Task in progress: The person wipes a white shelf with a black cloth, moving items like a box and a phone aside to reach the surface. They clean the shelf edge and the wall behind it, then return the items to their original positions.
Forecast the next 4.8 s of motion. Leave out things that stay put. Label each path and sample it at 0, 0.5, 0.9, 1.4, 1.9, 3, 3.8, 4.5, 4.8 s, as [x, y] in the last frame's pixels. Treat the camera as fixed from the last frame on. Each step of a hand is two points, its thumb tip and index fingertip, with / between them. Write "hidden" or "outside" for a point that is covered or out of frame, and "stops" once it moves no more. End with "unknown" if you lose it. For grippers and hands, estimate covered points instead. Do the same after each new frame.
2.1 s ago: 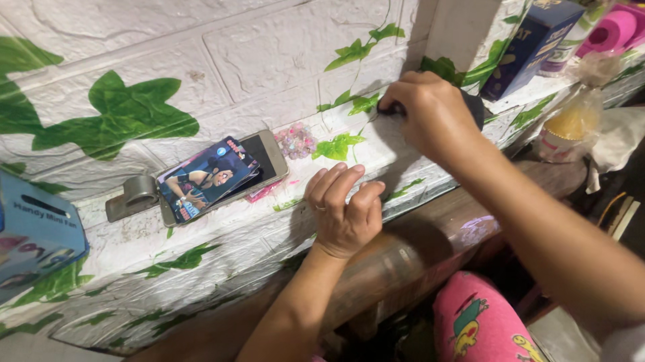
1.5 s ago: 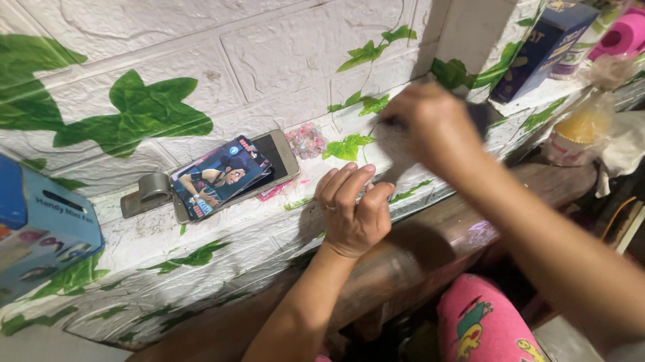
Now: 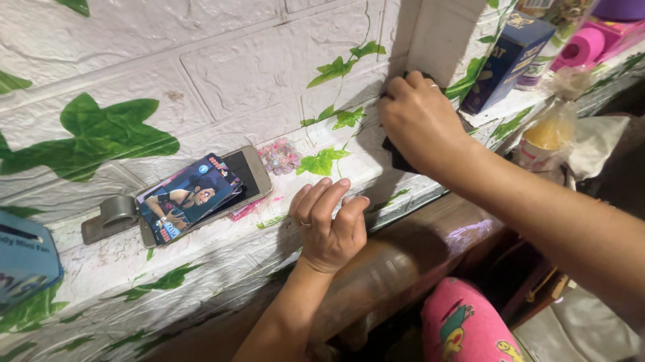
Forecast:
black cloth: [400, 153] [464, 194] [434, 227] [406, 167] [413, 150] [380, 163] [368, 147] [325, 154] [303, 177]
left hand: [355, 199]/[364, 201] [353, 200]/[361, 199] [409, 209]/[390, 181] [435, 107]/[419, 97] [423, 104]/[411, 95] [378, 87]/[381, 81] [379, 98]/[375, 77] [374, 91]/[378, 89] [336, 108]/[339, 104]
right hand: [396, 120]/[397, 114] [457, 151]/[448, 147] [442, 178]/[433, 171] [480, 145]/[482, 136] [472, 154]/[475, 138] [484, 154]/[477, 138] stops

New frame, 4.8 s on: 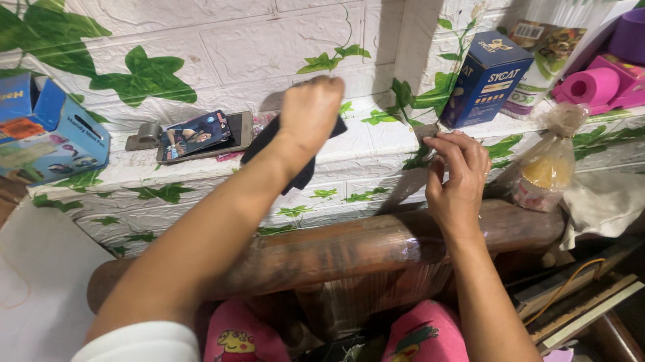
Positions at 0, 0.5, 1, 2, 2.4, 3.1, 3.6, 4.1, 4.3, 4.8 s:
black cloth: [287, 146] [305, 140] [289, 145] [332, 134] [323, 152] [318, 157] [319, 158] [319, 155] [319, 157] [310, 169]
left hand: [327, 96]/[331, 94] [351, 94]/[346, 85] [327, 95]/[328, 94] [331, 46]/[332, 60] [386, 124]/[387, 111] [390, 134]/[400, 124] [390, 131]/[400, 116] [390, 132]/[404, 125] [386, 130]/[398, 123] [381, 162]/[401, 156]

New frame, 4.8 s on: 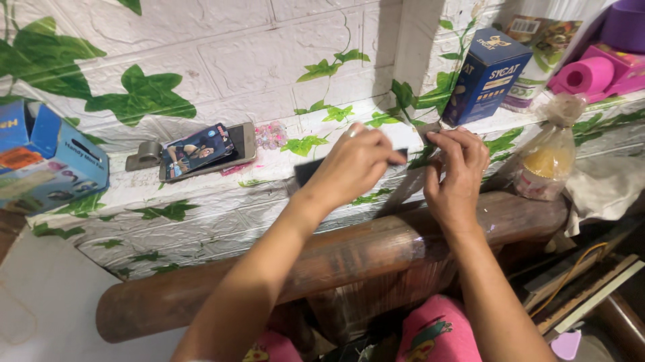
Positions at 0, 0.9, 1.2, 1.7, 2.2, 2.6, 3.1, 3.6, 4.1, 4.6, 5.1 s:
black cloth: [314, 169] [377, 216] [436, 138] [363, 133] [355, 132] [347, 182] [383, 220] [383, 220] [374, 241] [398, 233] [346, 156]
left hand: [384, 158]/[403, 151] [375, 193]/[375, 177] [338, 171]/[336, 154] [327, 169]/[331, 159] [326, 165]/[331, 160] [324, 165]/[319, 158] [363, 188]/[353, 176] [366, 204]/[356, 201] [373, 207]/[370, 206] [328, 189]/[324, 179] [306, 180]/[308, 164]
right hand: [436, 166]/[435, 136] [398, 203]/[398, 187] [428, 142]/[436, 127] [377, 152]/[370, 124] [362, 146]/[360, 121] [363, 193]/[350, 164] [411, 183]/[389, 183] [425, 183]/[406, 186] [405, 216]/[404, 187] [407, 187]/[396, 181] [369, 165]/[349, 144]

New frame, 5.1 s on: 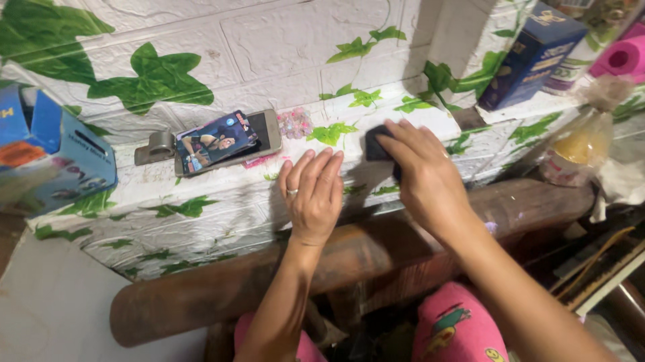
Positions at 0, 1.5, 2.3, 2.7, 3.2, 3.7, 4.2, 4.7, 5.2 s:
black cloth: [381, 146] [365, 135] [391, 119] [357, 136] [413, 130] [395, 151] [393, 107] [381, 105] [380, 126]
left hand: [334, 173]/[339, 156] [331, 172]/[336, 156] [327, 171]/[334, 155] [328, 171]/[331, 156] [331, 170]/[322, 160] [329, 171]/[320, 162] [327, 169]/[322, 157] [327, 168]/[326, 148] [282, 145]/[277, 138]
right hand: [406, 155]/[385, 133] [397, 159]/[370, 127] [411, 137]/[389, 110] [378, 168]/[353, 135] [430, 162]/[406, 127] [413, 165]/[388, 135] [415, 133]/[394, 107] [396, 119]/[384, 103] [399, 144]/[378, 121]

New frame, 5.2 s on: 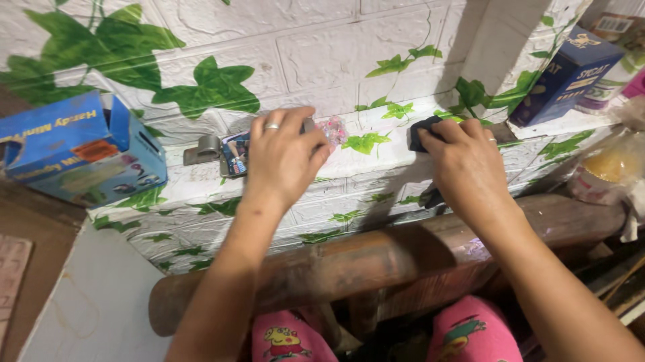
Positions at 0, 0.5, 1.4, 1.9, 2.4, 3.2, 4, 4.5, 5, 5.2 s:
black cloth: [423, 136] [421, 136] [415, 147] [422, 153] [466, 142] [423, 145] [402, 151] [409, 154] [443, 148] [407, 156]
pink beaded bracelets: [332, 131] [327, 133] [241, 113] [264, 137] [256, 136] [255, 137] [261, 137] stops
left hand: [329, 150]/[324, 143] [317, 149]/[312, 138] [255, 113]/[239, 115] [283, 132]/[265, 113] [272, 136]/[266, 122] stops
right hand: [441, 154]/[422, 131] [437, 156]/[420, 132] [359, 150]/[349, 129] [343, 148]/[335, 125] [404, 129]/[399, 110] [349, 143]/[337, 125] [334, 155]/[317, 135] [345, 151]/[321, 135] [382, 137]/[358, 121] [340, 158]/[321, 138]

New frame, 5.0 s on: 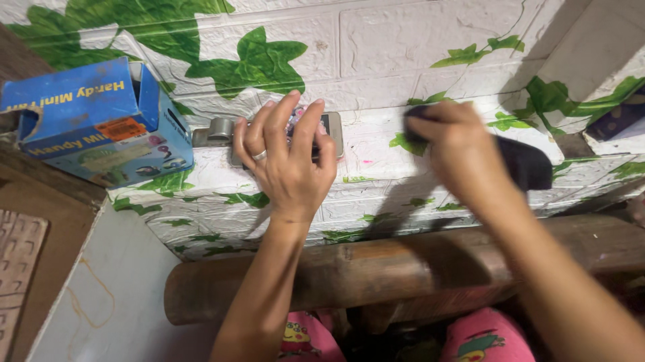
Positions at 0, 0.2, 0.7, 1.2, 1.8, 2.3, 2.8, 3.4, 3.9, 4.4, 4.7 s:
black cloth: [509, 159] [467, 164] [454, 156] [402, 132] [417, 142] [484, 170] [400, 171] [417, 200] [439, 166] [416, 188] [492, 131]
right hand: [437, 139]/[412, 118] [387, 157]/[369, 133] [438, 136]/[412, 129] [413, 140]/[403, 125] [437, 138]/[420, 145] [405, 159]/[377, 158] [417, 167]/[385, 159] [425, 188]/[403, 186] [448, 139]/[434, 119] [446, 188]/[413, 166] [497, 164]/[478, 139]

